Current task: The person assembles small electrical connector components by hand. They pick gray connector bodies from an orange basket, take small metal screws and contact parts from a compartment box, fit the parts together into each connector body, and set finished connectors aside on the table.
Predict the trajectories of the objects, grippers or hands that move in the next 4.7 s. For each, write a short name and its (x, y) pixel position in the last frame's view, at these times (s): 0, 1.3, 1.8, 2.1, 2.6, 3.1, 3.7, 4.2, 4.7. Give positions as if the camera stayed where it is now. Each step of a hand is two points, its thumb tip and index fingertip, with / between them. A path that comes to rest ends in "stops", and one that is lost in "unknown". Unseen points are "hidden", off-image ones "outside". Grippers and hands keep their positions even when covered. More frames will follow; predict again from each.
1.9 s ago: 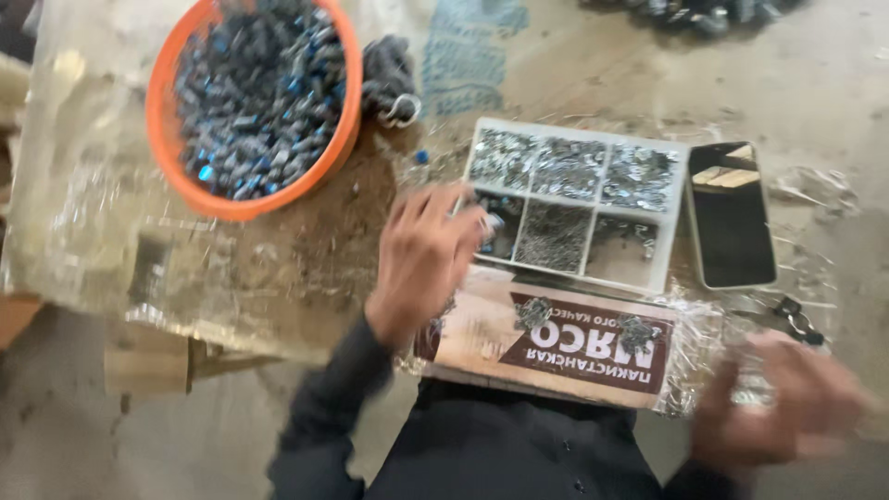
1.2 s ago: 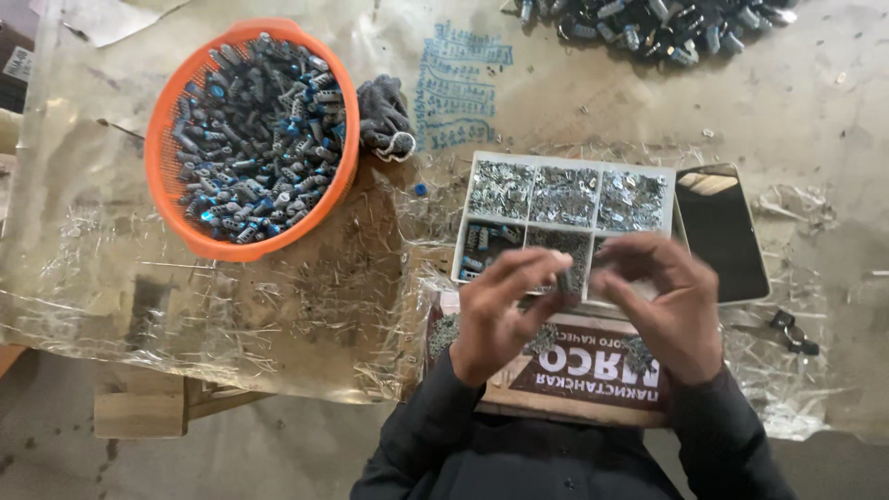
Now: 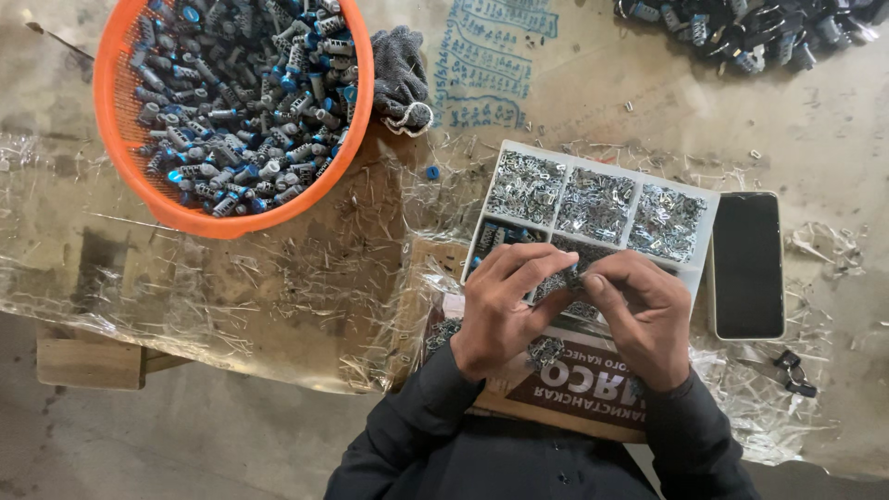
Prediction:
gray connector body with blue cap: (574, 279) (583, 272) (589, 264) (588, 262) (590, 264) (573, 268) (569, 265) (581, 262) (582, 267)
left hand: (575, 296)/(572, 256) (579, 287)/(584, 252) (582, 283)/(586, 245) (580, 280)/(584, 241) (581, 282)/(587, 243) (568, 280)/(576, 248) (565, 277)/(574, 245) (571, 277)/(579, 246) (570, 278)/(586, 248)
right hand: (590, 277)/(587, 279) (606, 255)/(617, 236) (601, 262)/(600, 251) (606, 265)/(610, 252) (602, 262)/(607, 254) (579, 269)/(586, 259) (573, 269)/(582, 253) (598, 268)/(598, 251) (593, 267)/(600, 249)

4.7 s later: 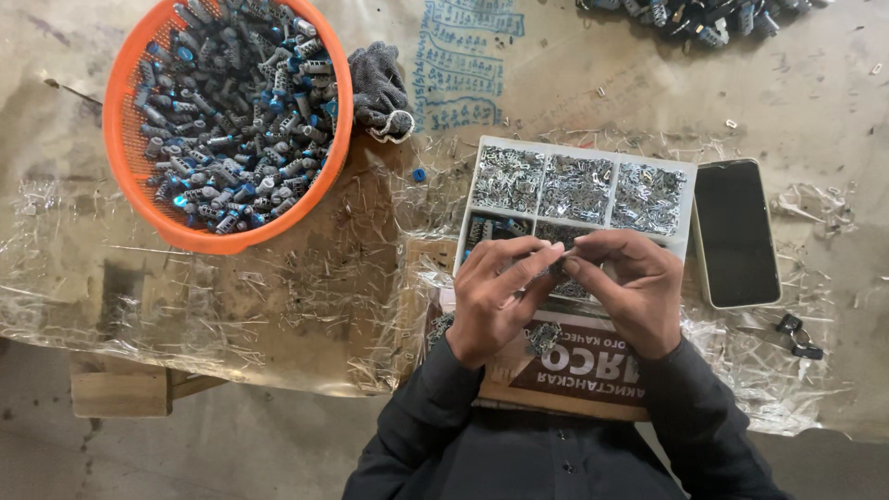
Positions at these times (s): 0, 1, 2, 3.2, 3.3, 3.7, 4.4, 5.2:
gray connector body with blue cap: (558, 265) (563, 260) (551, 256) (552, 256) (551, 256) (552, 252) (550, 256) (545, 282)
left hand: (550, 277)/(559, 247) (550, 273)/(559, 244) (554, 275)/(550, 237) (553, 272)/(549, 238) (555, 271)/(548, 236) (555, 270)/(547, 235) (550, 263)/(546, 238) (550, 296)/(541, 268)
right hand: (575, 265)/(580, 246) (571, 273)/(581, 247) (566, 241)/(579, 242) (565, 247)/(578, 229) (557, 252)/(563, 238) (579, 235)/(577, 225) (567, 268)/(566, 251) (562, 293)/(578, 255)

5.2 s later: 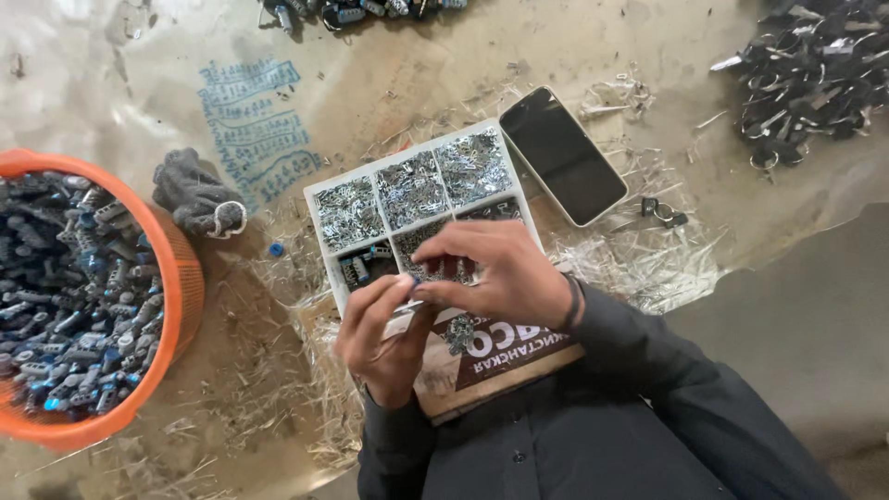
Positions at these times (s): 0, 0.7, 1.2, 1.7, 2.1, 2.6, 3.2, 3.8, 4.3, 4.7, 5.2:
gray connector body with blue cap: (417, 287) (395, 353) (446, 398) (512, 390) (520, 378) (516, 378) (516, 379) (519, 384) (536, 387) (525, 387) (522, 381)
left hand: (432, 296)/(403, 279) (427, 360)/(371, 348) (469, 403)/(427, 392) (527, 401)/(502, 381) (531, 390)/(509, 368) (531, 390)/(506, 362) (527, 391)/(507, 361) (533, 401)/(511, 370) (548, 402)/(527, 374) (538, 403)/(512, 375) (530, 395)/(511, 367)
right hand: (427, 293)/(424, 253) (519, 381)/(508, 359) (530, 388)/(522, 340) (552, 353)/(556, 342) (557, 352)/(561, 341) (536, 367)/(534, 358) (539, 364)/(531, 366) (567, 379)/(587, 319) (586, 395)/(586, 383) (565, 364)/(562, 360) (540, 372)/(540, 364)

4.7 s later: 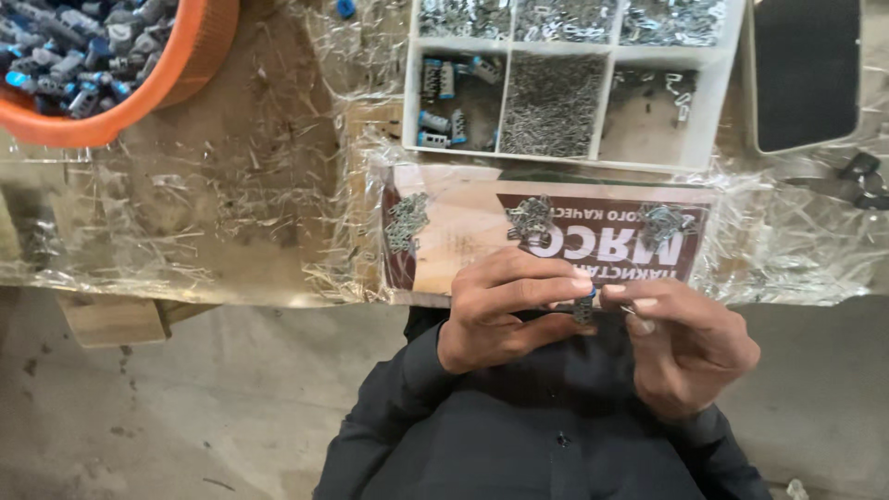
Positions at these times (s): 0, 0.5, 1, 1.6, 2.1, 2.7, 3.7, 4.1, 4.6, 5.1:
gray connector body with blue cap: (585, 306) (578, 298) (474, 280) (385, 273) (525, 300) (556, 310) (517, 285) (521, 290) (548, 312) (552, 298)
left hand: (585, 329)/(582, 285) (574, 317)/(577, 277) (484, 292)/(460, 260) (409, 282)/(365, 260) (533, 319)/(519, 283) (554, 330)/(551, 287) (528, 307)/(510, 265) (531, 313)/(514, 269) (552, 334)/(547, 293) (552, 319)/(544, 277)
right hand: (637, 302)/(642, 296) (593, 298)/(601, 289) (513, 312)/(520, 275) (459, 296)/(450, 241) (583, 302)/(587, 291) (576, 299)/(588, 302) (542, 293)/(564, 243) (563, 307)/(580, 268) (572, 340)/(576, 328) (614, 295)/(621, 285)

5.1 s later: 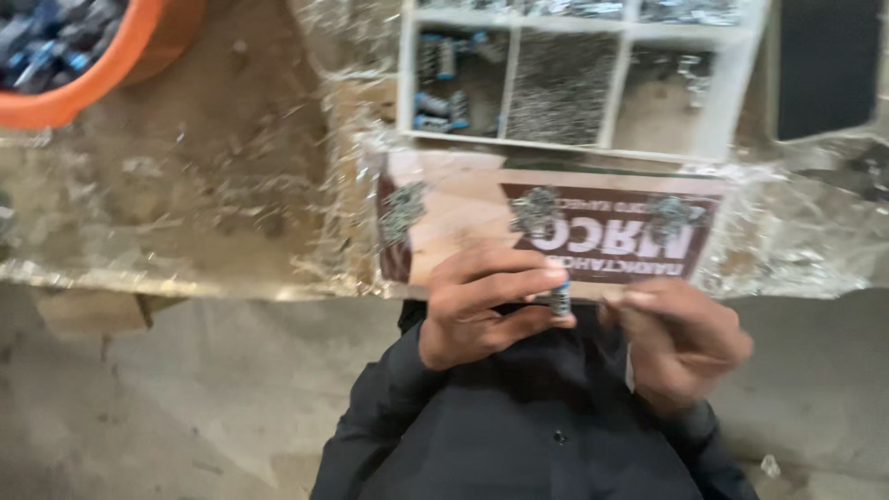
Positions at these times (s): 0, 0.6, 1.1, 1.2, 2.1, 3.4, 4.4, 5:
gray connector body with blue cap: (560, 297) (562, 299) (557, 296) (561, 297) (584, 307) (586, 304) (597, 310) (594, 294)
left hand: (559, 319)/(552, 276) (561, 317)/(562, 279) (561, 319)/(556, 277) (566, 321)/(560, 277) (577, 326)/(584, 283) (586, 330)/(590, 285) (592, 337)/(599, 288) (586, 326)/(618, 293)
right hand: (624, 293)/(633, 283) (572, 313)/(581, 294) (604, 302)/(663, 260) (600, 303)/(670, 253) (607, 314)/(624, 313) (591, 306)/(646, 255) (612, 315)/(638, 318) (615, 312)/(623, 289)

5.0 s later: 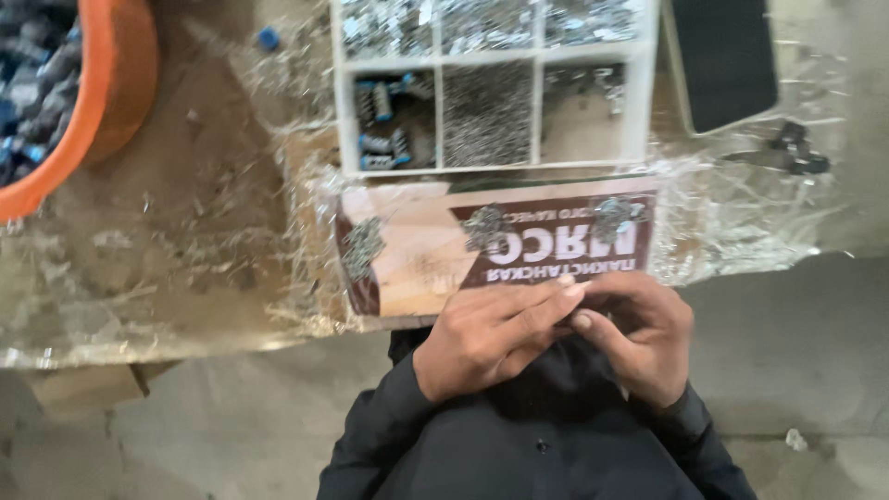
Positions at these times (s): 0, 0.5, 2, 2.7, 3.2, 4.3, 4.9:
gray connector body with blue cap: (552, 299) (548, 287) hidden hidden (536, 270) hidden hidden
black-headed keys on a ring: (796, 150) (799, 155) (733, 103) hidden hidden (761, 162) (761, 162)
single black-headed key: hidden hidden hidden outside (551, 269) hidden hidden
left hand: (553, 330)/(572, 294) (536, 297)/(543, 273) (465, 271)/(431, 228) (478, 258)/(452, 228) (539, 289)/(533, 250) (394, 132)/(415, 111) (398, 141)/(396, 119)
right hand: (585, 312)/(590, 289) (769, 156)/(799, 143) (721, 152)/(708, 94) outside (554, 279)/(562, 264) (790, 204)/(803, 192) (628, 267)/(649, 260)

